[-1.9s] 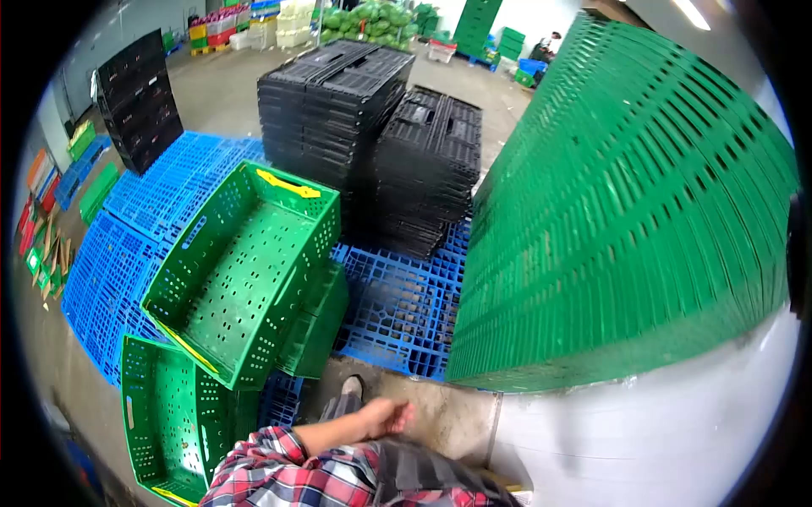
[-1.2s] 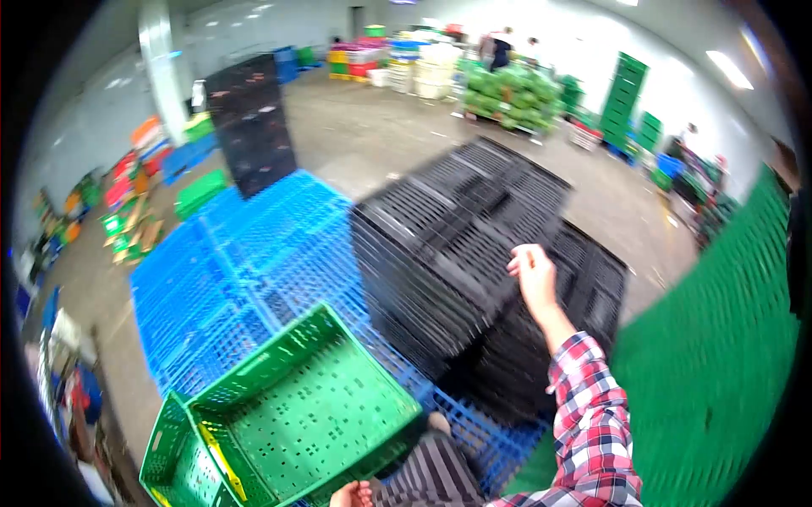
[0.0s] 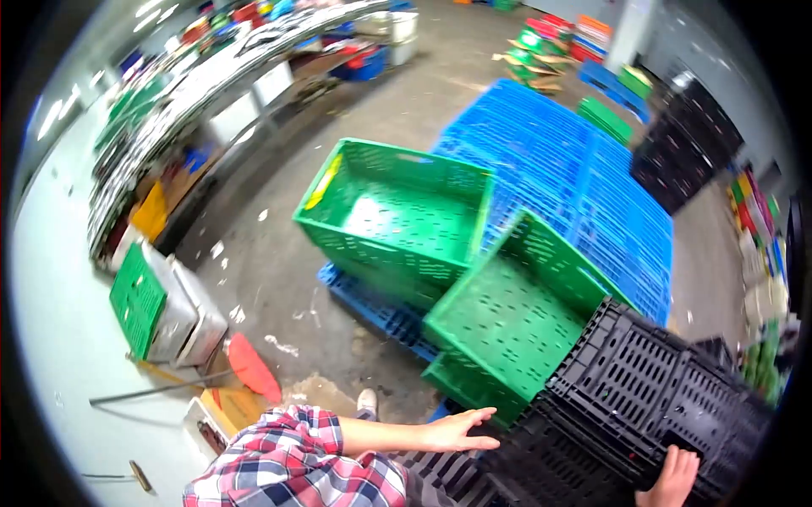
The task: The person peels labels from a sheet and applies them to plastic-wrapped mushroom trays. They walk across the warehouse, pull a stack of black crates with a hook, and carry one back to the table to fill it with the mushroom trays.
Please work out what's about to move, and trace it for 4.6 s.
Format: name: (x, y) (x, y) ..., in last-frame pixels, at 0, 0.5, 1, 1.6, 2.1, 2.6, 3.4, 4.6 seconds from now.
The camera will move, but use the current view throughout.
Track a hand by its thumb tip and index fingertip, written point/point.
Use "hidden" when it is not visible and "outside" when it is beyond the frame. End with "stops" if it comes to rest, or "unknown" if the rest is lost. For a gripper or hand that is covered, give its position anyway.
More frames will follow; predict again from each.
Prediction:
black folding crate: (634, 412) (260, 270) (170, 250) (201, 169) (239, 171) (238, 175) (230, 178) (223, 167)
left hand: (497, 448)/(495, 417) (219, 383)/(223, 363) (137, 318)/(140, 322) (173, 201)/(170, 202) (218, 188)/(217, 184) (212, 190)/(216, 196) (198, 206)/(193, 204) (195, 190)/(192, 194)
right hand: (652, 480)/(680, 442) (309, 311)/(259, 254) (187, 238)/(165, 228) (231, 131)/(240, 126) (293, 158)/(300, 159) (264, 165)/(270, 158) (262, 167)/(268, 160) (246, 159)/(253, 154)

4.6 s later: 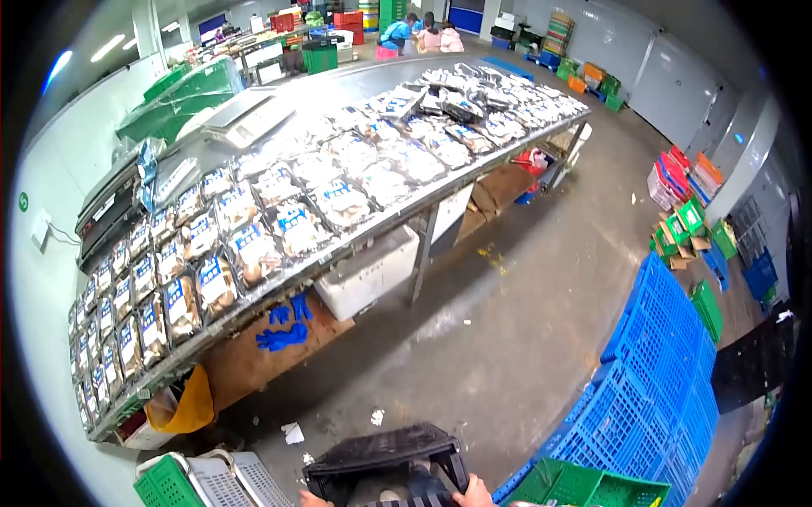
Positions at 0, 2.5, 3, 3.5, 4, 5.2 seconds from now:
black folding crate: (383, 459) hidden hidden (354, 475) outside outside

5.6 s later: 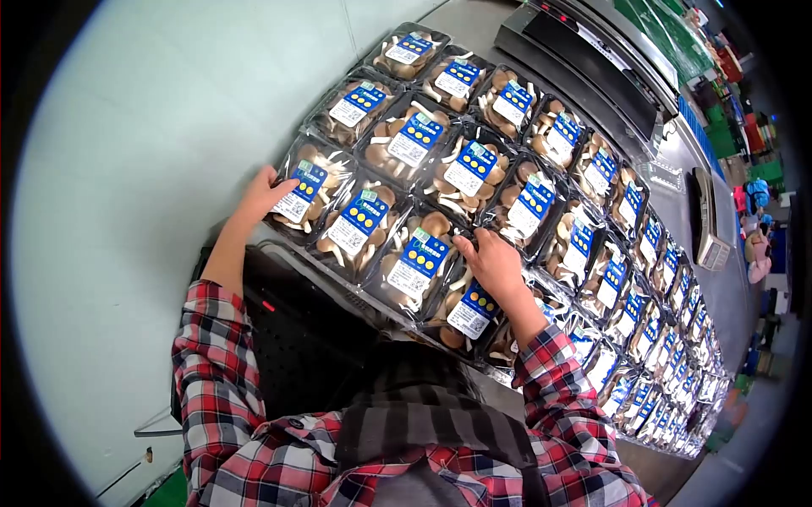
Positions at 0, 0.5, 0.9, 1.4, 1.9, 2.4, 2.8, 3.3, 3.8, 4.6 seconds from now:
wrapped mushroom tray: (304, 188) (272, 188) (200, 369) (262, 358) (246, 351) stops
wrapped mushroom tray: (359, 222) (359, 222) (359, 222) (359, 222) (361, 215) (351, 228) (218, 381) (239, 369) stops
wrapped mushroom tray: (417, 262) (413, 274) (220, 369) (252, 318) stops
wrapped mushroom tray: (471, 311) (468, 308) (272, 349) (272, 287) stops
wrapped mushroom tray: (468, 170) (468, 170) (468, 170) (468, 170) (468, 170) (468, 170) (396, 198) (217, 388) (229, 383) (217, 387)
left hand: (295, 183)/(280, 181) (240, 194)/(249, 184) (198, 380)/(199, 374) (254, 370)/(255, 368) (225, 299)/(216, 287) (320, 236)/(315, 236) (225, 400)/(228, 404) (225, 409)/(223, 397) (232, 387)/(227, 387) (224, 388)/(205, 388)
right hand: (461, 245)/(475, 241) (449, 245)/(454, 243) (186, 342)/(186, 334) (221, 328)/(219, 323) (382, 234)/(389, 245) (469, 192)/(455, 195) (417, 241)/(409, 257) (246, 399)/(257, 406) (280, 426)/(287, 424) (285, 351)/(293, 351)

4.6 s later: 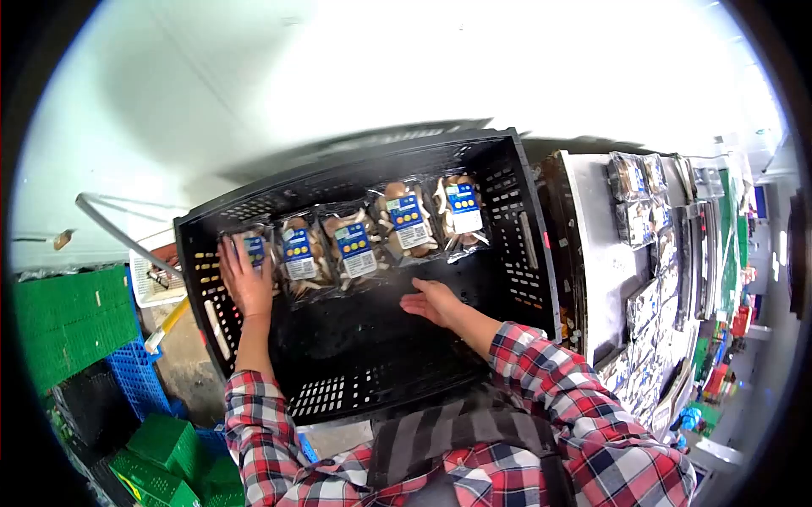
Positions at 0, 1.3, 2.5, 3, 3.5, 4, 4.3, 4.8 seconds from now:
wrapped mushroom tray: (251, 251) hidden (255, 268) stops
wrapped mushroom tray: (627, 177) (627, 178) (327, 320) (366, 322) (374, 320) (384, 319) stops
wrapped mushroom tray: (655, 174) (655, 174) (418, 319) (436, 299) stops
wrapped mushroom tray: (661, 212) (661, 212) (487, 292) stops
wrapped mushroom tray: (636, 223) (636, 223) (636, 223) (636, 223) (636, 223) (648, 250) (580, 264) (329, 336)
wrapped mushroom tray: (662, 249) (662, 249) (662, 249) (662, 249) (657, 249) (659, 246) (679, 220) (463, 211)
left hand: (264, 260)/(237, 239) (624, 167)/(612, 149) (305, 339)/(298, 354) (355, 348)/(350, 349) (596, 233)/(590, 247) (639, 244)/(632, 242) (557, 276)/(549, 268) (315, 356)/(311, 349)
right hand: (411, 280)/(407, 286) (670, 186)/(670, 189) (423, 272)/(427, 267) (525, 261)/(523, 246) (677, 245)/(678, 242) (685, 237)/(682, 239) (707, 224)/(704, 228) (519, 167)/(517, 173)

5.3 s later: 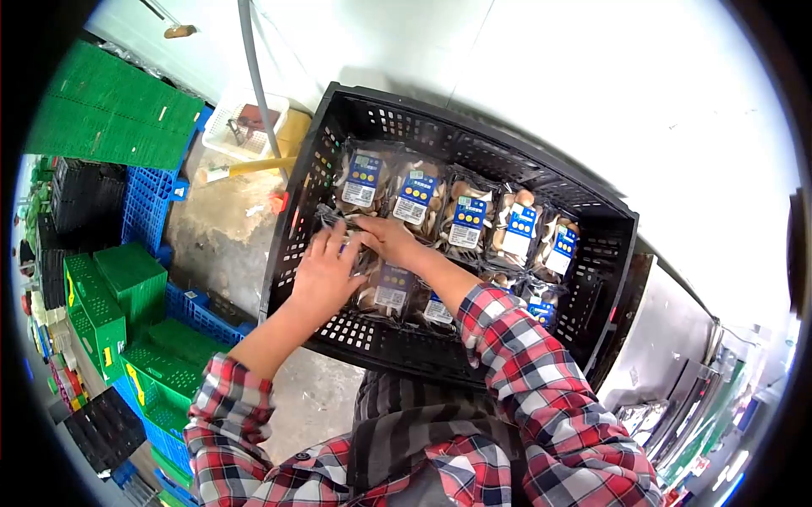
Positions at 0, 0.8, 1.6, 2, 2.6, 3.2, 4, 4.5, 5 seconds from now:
wrapped mushroom tray: (343, 247) hidden hidden hidden hidden (347, 273) stops
wrapped mushroom tray: (632, 420) (632, 420) (627, 413) (632, 409) (503, 249) (462, 206) (474, 211) stops
wrapped mushroom tray: (654, 413) (654, 413) (654, 413) (668, 422) (650, 319) (534, 232) stops
wrapped mushroom tray: (638, 440) (638, 440) (638, 440) (643, 445) (660, 361) (574, 243) stops
wrapped mushroom tray: (578, 459) (578, 459) (578, 459) (578, 459) hidden hidden (569, 455) (610, 451) (395, 186)
wrapped mushroom tray: hidden (613, 454) (613, 454) (613, 454) hidden hidden (612, 458) (632, 467) (661, 373)
left hand: (359, 280)/(356, 242) (447, 260)/(446, 227) (626, 403)/(625, 395) (633, 395)/(629, 392) (463, 283)/(463, 272) (437, 227)/(429, 226) (577, 455)/(576, 443) (614, 446)/(610, 441) (383, 209)/(375, 214)
right hand: (363, 233)/(360, 217) (601, 425)/(613, 420) (660, 417)/(655, 418) (677, 429)/(671, 430) (704, 323)/(697, 319) (617, 324)/(620, 316) (620, 470)/(623, 470) (645, 485)/(645, 485) (691, 388)/(691, 387)

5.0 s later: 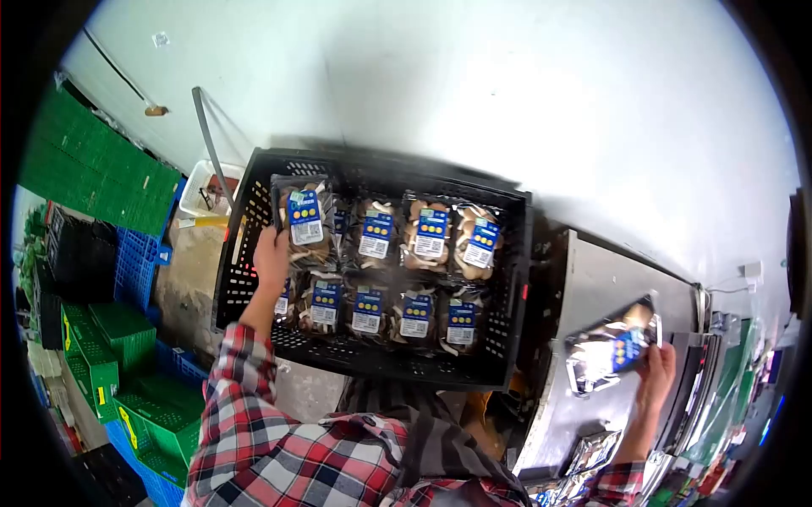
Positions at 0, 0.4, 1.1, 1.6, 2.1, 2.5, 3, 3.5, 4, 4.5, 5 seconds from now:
wrapped mushroom tray: (304, 218) (326, 226) stops
wrapped mushroom tray: (615, 345) (395, 258) (290, 221) (283, 218) stops
wrapped mushroom tray: (600, 449) (600, 449) (600, 449) (600, 449) (600, 449) (600, 449) (601, 452) (562, 368) (355, 294) (367, 311) (495, 422)
wrapped mushroom tray: (606, 487) (606, 487) (606, 487) (606, 487) (606, 487) (606, 487) (607, 484) (641, 408) (408, 313) (419, 316) (419, 316)
wrapped mushroom tray: outside outside outside outside outside outside outside (636, 448) (476, 331) (470, 314) (470, 314)
left hand: (288, 231)/(284, 237) (310, 239)/(303, 221) (269, 225)/(261, 209) (312, 267)/(327, 239) (365, 254)/(364, 240) (590, 436)/(591, 426) (592, 439)/(587, 434) (508, 371)/(503, 377) (322, 306)/(312, 308) (344, 336)/(340, 322) (534, 435)/(532, 430)
right hand: (655, 347)/(655, 347) (441, 228)/(444, 223) (367, 258)/(367, 266) (379, 260)/(375, 272) (566, 420)/(566, 411) (610, 495)/(612, 495) (625, 491)/(618, 496) (683, 419)/(678, 429) (423, 286)/(439, 290) (433, 316)/(433, 305) (597, 453)/(605, 449)

